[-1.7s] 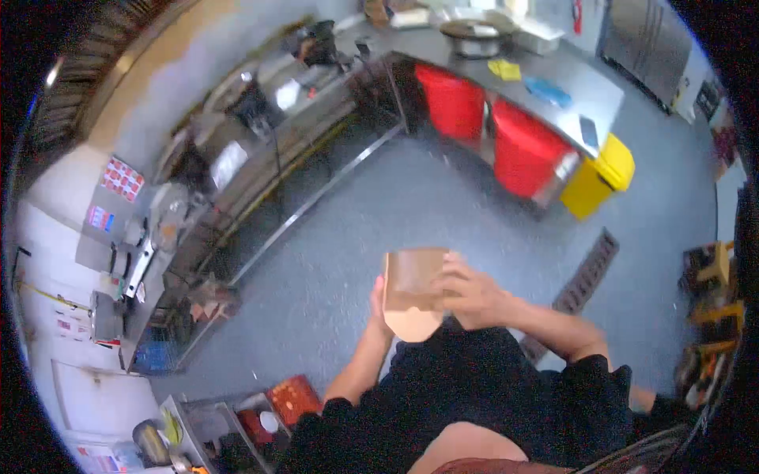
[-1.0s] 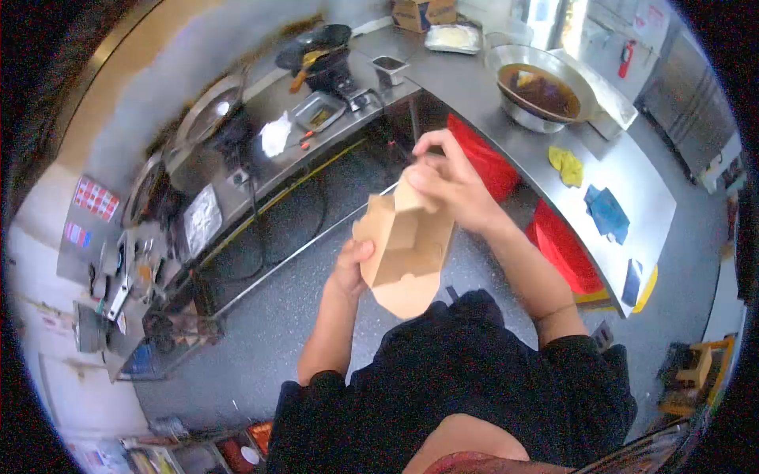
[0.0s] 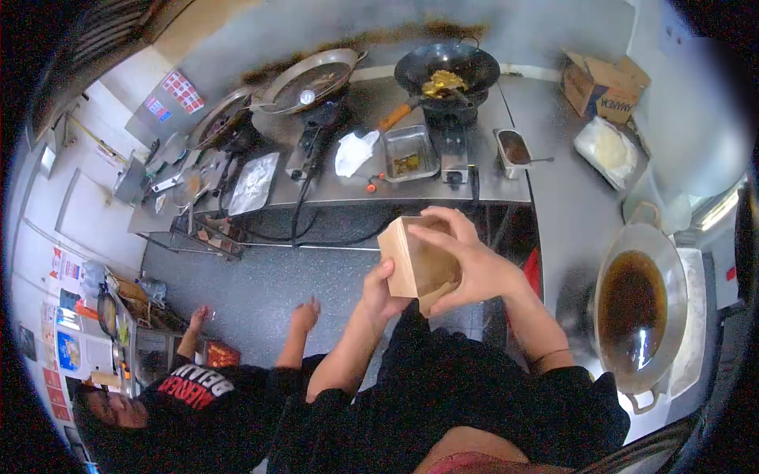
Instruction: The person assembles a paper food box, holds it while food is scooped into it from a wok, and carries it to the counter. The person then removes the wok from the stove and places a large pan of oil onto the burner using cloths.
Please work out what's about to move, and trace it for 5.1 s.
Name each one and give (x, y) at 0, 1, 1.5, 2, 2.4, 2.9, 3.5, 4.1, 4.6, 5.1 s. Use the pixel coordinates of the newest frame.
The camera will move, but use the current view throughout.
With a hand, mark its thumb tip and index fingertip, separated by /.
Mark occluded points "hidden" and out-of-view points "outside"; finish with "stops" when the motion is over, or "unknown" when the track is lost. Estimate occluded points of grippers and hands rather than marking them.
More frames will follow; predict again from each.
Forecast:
brown paper food box: (421, 261) (401, 145) (378, 131) (349, 121) (347, 110) (348, 108) (394, 49) (454, 32) (451, 26) (387, 31)
metal wok spatula: (460, 95) (456, 78) (472, 68) (466, 71) (447, 65) (477, 65) (472, 58) (477, 12) outside (497, 49)
yellow stir-fried food: (442, 83) (442, 83) (442, 83) (445, 77) (442, 72) (453, 84) (443, 77) (457, 30) (454, 23) (377, 70)
left hand: (392, 260)/(419, 234) (379, 144)/(396, 146) (358, 133)/(366, 134) (328, 123)/(339, 123) (326, 111)/(342, 113) (326, 110)/(338, 110) (379, 42)/(389, 47) (433, 25)/(447, 24) (428, 23)/(448, 20) (360, 29)/(374, 24)
right hand: (438, 311)/(414, 229) (470, 96)/(472, 89) (500, 78)/(495, 72) (495, 69)/(494, 67) (474, 63)/(477, 61) (502, 45)/(508, 47) (506, 56)/(512, 62) (505, 13)/(512, 13) (503, 2)/outside (508, 29)/(514, 25)

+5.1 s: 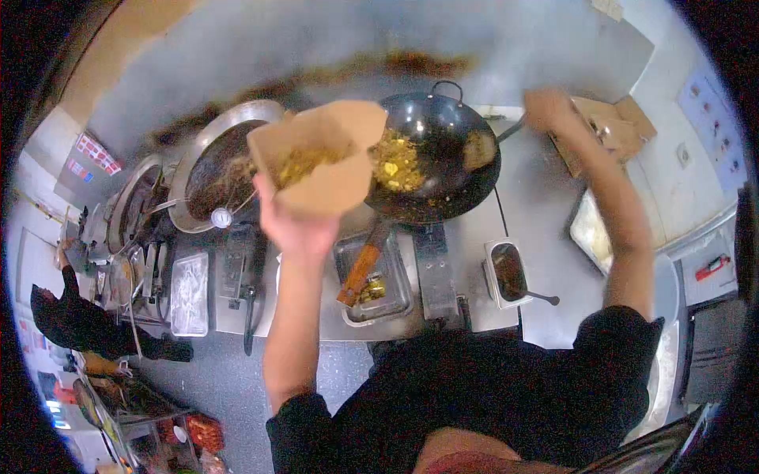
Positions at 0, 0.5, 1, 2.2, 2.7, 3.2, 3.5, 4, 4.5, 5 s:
brown paper food box: (314, 160) (267, 308) (281, 294) (279, 250) (352, 158) (389, 131) (403, 121) (406, 123) (260, 217) hidden
metal wok spatula: (498, 139) (423, 88) (412, 120) (418, 150) (477, 120) (447, 99) (455, 86) (508, 39) (449, 139) (468, 119)
yellow stir-fried food: (307, 165) (271, 314) (284, 302) (285, 256) (353, 166) (393, 99) (406, 109) (403, 124) (259, 225) hidden
left hand: (257, 175)/(288, 138) (238, 323)/(247, 286) (260, 301)/(264, 268) (242, 264)/(259, 232) (307, 162)/(334, 142) (347, 126)/(373, 109) (357, 120)/(387, 101) (353, 129)/(390, 105) (218, 245)/(238, 198) unknown
right hand: (524, 110)/(532, 101) (446, 57)/(451, 50) (450, 76)/(447, 71) (458, 157)/(464, 158) (555, 137)/(559, 140) (530, 134)/(537, 121) (543, 135)/(552, 121) (618, 104)/(623, 87) (493, 143)/(502, 138) (495, 88)/(500, 81)

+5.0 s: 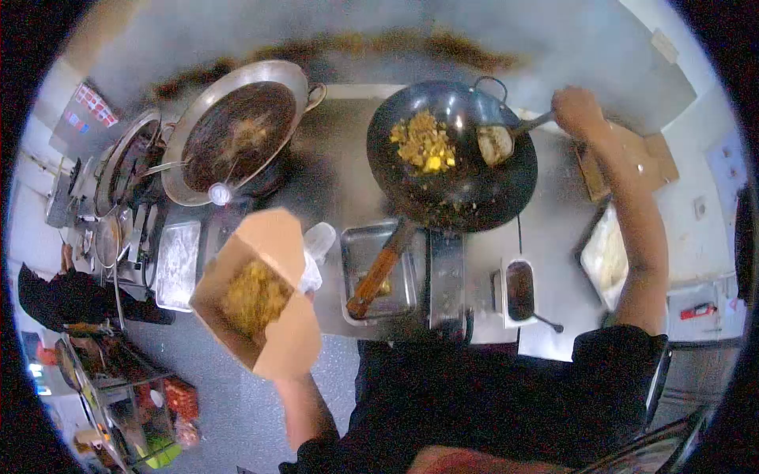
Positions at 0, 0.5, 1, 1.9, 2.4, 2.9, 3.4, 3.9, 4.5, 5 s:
brown paper food box: hidden hidden hidden hidden hidden (371, 141) (411, 119) (413, 107) (401, 111) (284, 208)
metal wok spatula: (516, 132) (418, 120) (446, 124) (471, 173) (437, 150) (503, 139) (492, 101) (483, 90) (553, 56) (509, 160)
yellow stir-fried food: hidden hidden hidden hidden hidden (367, 141) (427, 93) (415, 90) (399, 108) (283, 212)
right hand: (553, 108)/(559, 101) (454, 67)/(442, 57) (484, 78)/(479, 68) (529, 158)/(540, 157) (496, 163)/(500, 160) (576, 168)/(578, 167) (575, 155)/(583, 146) (594, 176)/(601, 151) (660, 176)/(670, 155) (552, 219)/(552, 203)

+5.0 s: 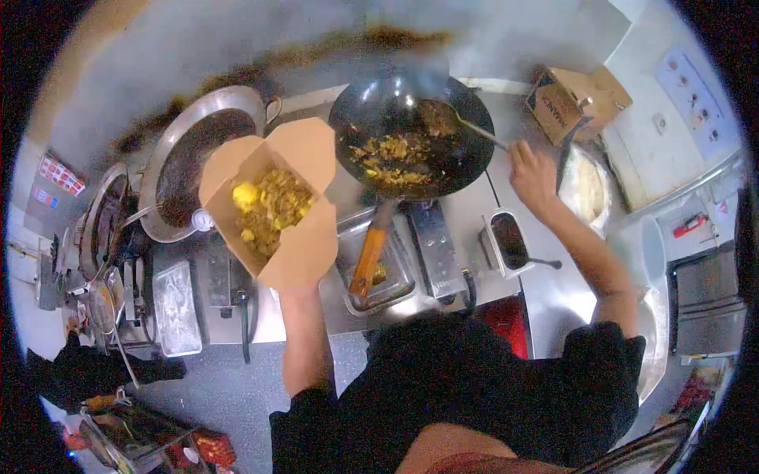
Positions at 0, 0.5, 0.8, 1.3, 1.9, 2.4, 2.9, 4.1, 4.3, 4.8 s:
brown paper food box: (270, 205) (262, 241) (269, 254) (279, 254) (273, 263) (268, 259) (254, 274) (363, 140) (366, 133) (368, 132)
metal wok spatula: (463, 122) (466, 124) (501, 150) (434, 154) (429, 152) (485, 134) (407, 135) (441, 105) (440, 101) (447, 97)
yellow stir-fried food: (270, 209) (263, 243) (270, 255) (278, 260) (274, 268) (268, 265) (253, 280) (362, 126) stops
left hand: (242, 229)/(271, 185) (317, 244)/(298, 219) (259, 261)/(272, 224) (260, 275)/(268, 243) (237, 311)/(248, 251) (250, 279)/(252, 254) (237, 295)/(239, 264) (317, 155)/(342, 127) (318, 152)/(345, 119) (316, 157)/(350, 116)
right hand: (517, 164)/(513, 149) (517, 144)/(517, 131) (521, 90)/(525, 83) (462, 137)/(480, 132) (467, 123)/(468, 121) (517, 94)/(521, 86) (457, 129)/(454, 123) (538, 145)/(535, 124) (550, 158)/(542, 135) (567, 171)/(563, 143)

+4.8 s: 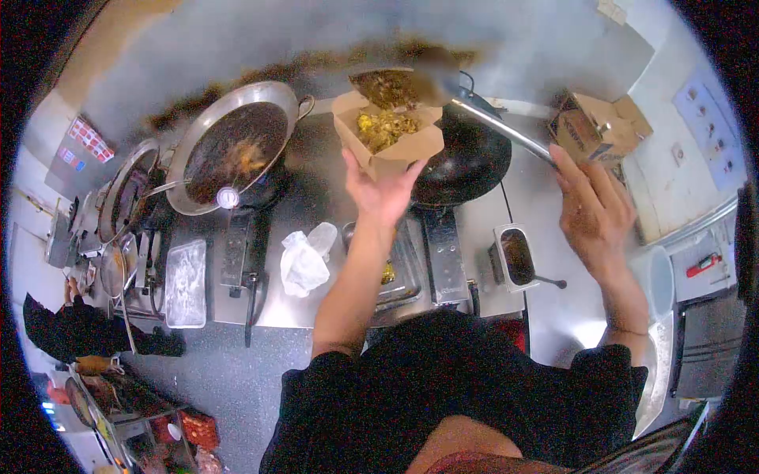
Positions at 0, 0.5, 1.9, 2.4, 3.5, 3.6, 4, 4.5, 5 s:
brown paper food box: (389, 132) (351, 177) (284, 315) (279, 286) (278, 294) (276, 293) (282, 285) (276, 284) (277, 277)
metal wok spatula: (457, 102) (494, 108) (396, 66) (431, 77) (488, 121) (472, 141) (506, 143) (423, 146) (417, 133)
yellow stir-fried food: (387, 128) (350, 181) (286, 317) (281, 288) (280, 294) (278, 292) (285, 284) (278, 286) (279, 278)
left hand: (341, 148)/(375, 117) (307, 203)/(339, 167) (282, 319)/(286, 292) (271, 290)/(282, 259) (260, 308)/(274, 269) (259, 311)/(273, 272) (256, 317)/(270, 278) (258, 315)/(272, 277) (259, 297)/(276, 258)
right hand: (564, 175)/(558, 146) (552, 156)/(545, 137) (418, 35)/(410, 29) (455, 46)/(450, 38) (514, 80)/(511, 71) (509, 100)/(502, 85) (540, 106)/(545, 100) (473, 147)/(476, 146) (466, 141)/(465, 139)

